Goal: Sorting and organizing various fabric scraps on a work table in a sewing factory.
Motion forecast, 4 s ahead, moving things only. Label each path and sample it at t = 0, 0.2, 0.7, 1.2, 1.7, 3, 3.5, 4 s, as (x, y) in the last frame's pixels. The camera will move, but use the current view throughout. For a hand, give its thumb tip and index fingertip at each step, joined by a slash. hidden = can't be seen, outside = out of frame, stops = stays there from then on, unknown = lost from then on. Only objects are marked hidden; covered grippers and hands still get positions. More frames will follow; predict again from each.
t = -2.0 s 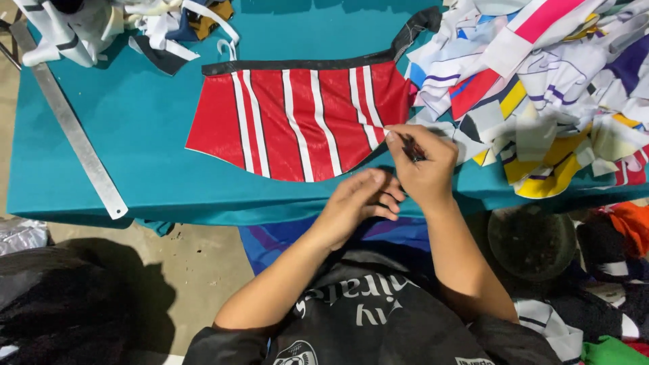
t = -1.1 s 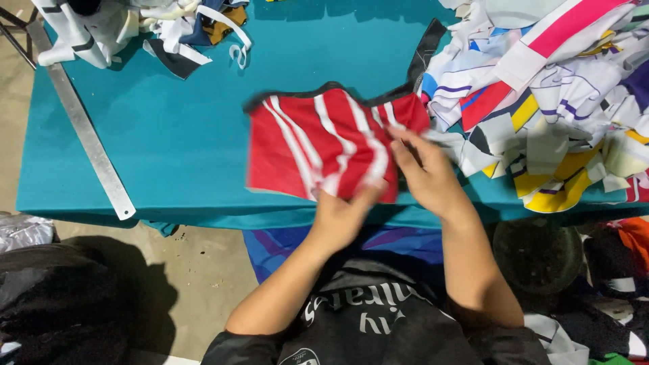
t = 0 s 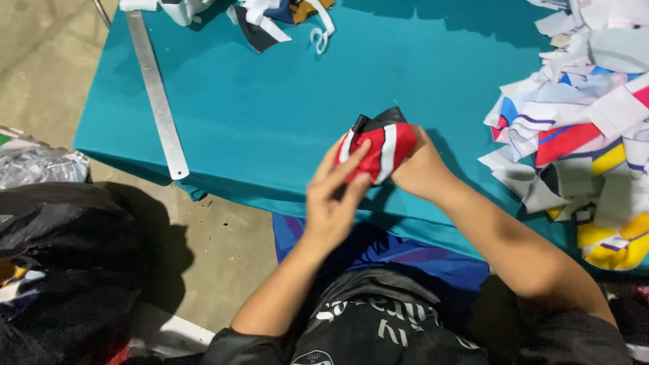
red fabric piece with white stripes: (376, 149) (287, 63) (202, 10) (198, 21) stops
thread snips: (427, 143) (416, 135) (464, 160) (476, 158) (465, 162) (459, 183) (454, 179) (475, 175)
black scrap with white band: (260, 30) (260, 30) (260, 30) (260, 30) (292, 51) (405, 163) (403, 155) outside
left hand: (367, 174)/(366, 140) (263, 87)/(278, 86) (237, 39)/(226, 10) (285, 76)/(279, 73) (287, 65)/(282, 70) (402, 159)/(403, 140) (396, 151)/(408, 127) outside
right hand: (375, 164)/(370, 159) (375, 144)/(370, 124) (429, 161)/(424, 156) (441, 158)/(436, 152) (438, 159)/(431, 155) (422, 183)/(426, 162) (420, 180)/(419, 177) (444, 173)/(438, 172)

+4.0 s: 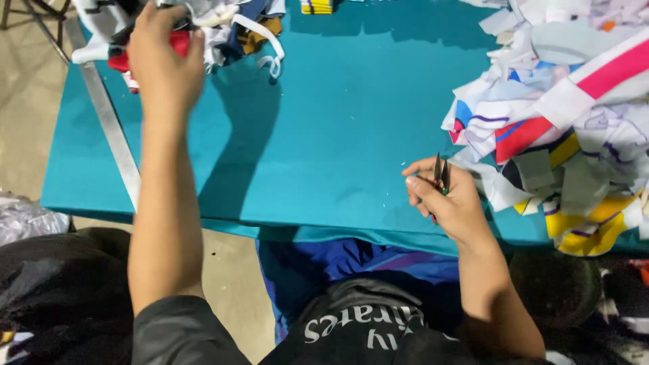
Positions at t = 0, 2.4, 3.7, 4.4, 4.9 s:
thread snips: (440, 177) hidden hidden outside outside
left hand: (199, 28)/(189, 9) (545, 123)/(569, 84) outside/(630, 50) (631, 16)/outside (599, 9)/outside
right hand: (410, 178)/(405, 178) outside outside outside outside

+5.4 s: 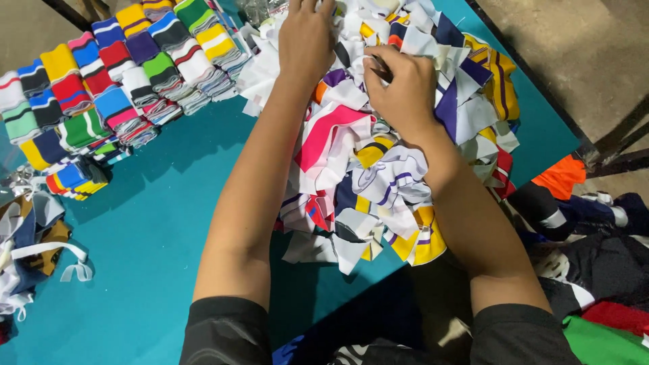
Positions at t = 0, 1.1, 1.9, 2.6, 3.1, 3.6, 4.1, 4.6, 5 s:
thread snips: (380, 69) (382, 65) (383, 62) (382, 64) (383, 70) (399, 57) (389, 35) (348, 65) (350, 74)
crumpled white scrap: hidden (335, 35) (267, 88) (279, 43) (312, 50) hidden hidden hidden hidden
left hand: (324, 35)/outside (311, 51)/(322, 5) (255, 70)/(285, 70) (312, 81)/(292, 44) (310, 71)/(303, 31) (302, 99)/(304, 81) (274, 105)/(264, 64) (302, 94)/(294, 72) (297, 92)/(299, 88)
right hand: (367, 61)/(365, 55) (370, 56)/(378, 70) (369, 50)/(383, 72) (370, 53)/(380, 73) (360, 62)/(372, 72) (366, 26)/(398, 62) (379, 27)/(385, 27) (337, 68)/(336, 49) (339, 70)/(340, 59)

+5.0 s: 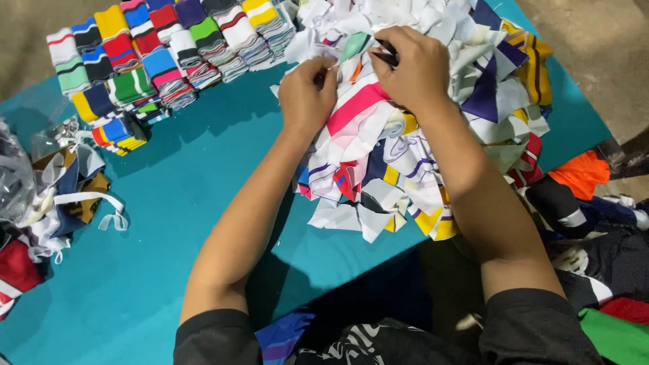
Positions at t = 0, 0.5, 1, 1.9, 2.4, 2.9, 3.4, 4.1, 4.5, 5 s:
thread snips: (386, 54) (387, 51) (387, 51) (389, 48) (397, 114) (404, 178) (321, 174) (379, 61) outside (335, 144)
long white fabric strip: (327, 69) (332, 92) (310, 94) (214, 186) (154, 246) (162, 256) (170, 247) (218, 195) (194, 196) (107, 211)
mint green striped scrap: (355, 46) (345, 73) (333, 84) (279, 113) (232, 155) (234, 159) (234, 159) (283, 118) (378, 30) (378, 29)
left hand: (333, 69)/(335, 66) (344, 91)/(330, 94) (323, 86)/(325, 53) (186, 231)/(201, 216) (76, 345)/(71, 336) (93, 332)/(103, 314) (223, 274)/(238, 259) (208, 200)/(209, 200) (191, 204)/(199, 197) (73, 217)/(96, 196)
right hand: (375, 49)/(378, 38) (377, 49)/(379, 37) (377, 48)/(379, 36) (375, 45)/(375, 35) (372, 123)/(373, 143) (380, 186)/(394, 170) (308, 181)/(301, 155) (302, 103)/(304, 106) outside (327, 153)/(326, 136)

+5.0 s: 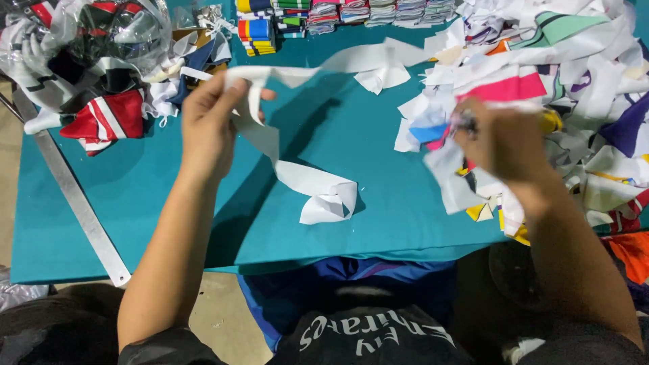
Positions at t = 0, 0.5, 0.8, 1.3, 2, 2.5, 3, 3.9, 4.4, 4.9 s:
thread snips: (464, 122) (393, 158) (437, 67) (389, 119) (329, 185) (303, 148) (359, 161) (560, 141) (533, 150) (501, 102)
long white fabric strip: (266, 91) (373, 172) (374, 122) (315, 142) (314, 171) (257, 148) (173, 64) stops
white strip with purple stripe: hidden hidden hidden hidden hidden hidden hidden (442, 119) (442, 136) (432, 129)
left hand: (242, 82)/(259, 75) (356, 196)/(363, 200) (339, 222)/(348, 200) (293, 138)/(293, 131) (316, 181)/(314, 173) (260, 147)/(260, 125) (258, 161)/(247, 138) (350, 109)/(368, 90) (428, 132)/(430, 135) (411, 155)/(406, 140)
right hand: (452, 128)/(457, 111) (372, 183)/(367, 177) (424, 72)/(408, 63) (355, 138)/(338, 127) (318, 209)/(326, 180) (287, 151)/(283, 131) (347, 167)/(341, 162) (535, 135)/(532, 126) (492, 143)/(493, 125) (487, 117)/(490, 93)

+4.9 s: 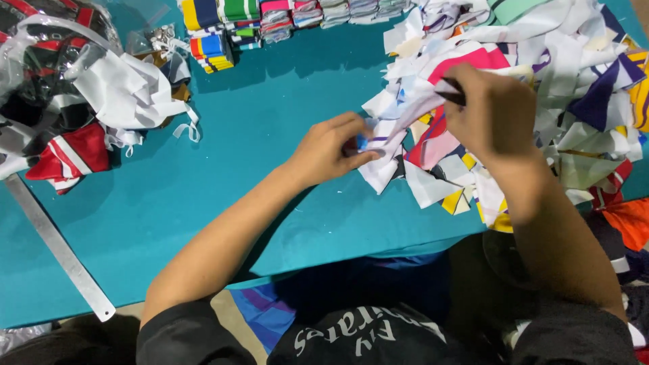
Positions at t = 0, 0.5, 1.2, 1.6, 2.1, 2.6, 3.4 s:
thread snips: (453, 92) (446, 109) (331, 86) (323, 81) (323, 81) (326, 64) (309, 138)
white strip with purple stripe: (398, 124) (365, 119) (271, 163) (285, 164) (281, 176) (289, 177) (287, 173)
left hand: (375, 155)/(368, 140) (321, 107)/(333, 107) (276, 219)/(277, 214) (284, 214)/(274, 195) (261, 192)/(256, 192) (288, 136)/(278, 138) (271, 129)/(264, 102)
right hand: (451, 105)/(450, 80) (430, 115)/(431, 101) (343, 93)/(332, 77) (346, 166)/(335, 146) (340, 82)/(341, 38) (337, 64)/(341, 61) (317, 121)/(306, 123)

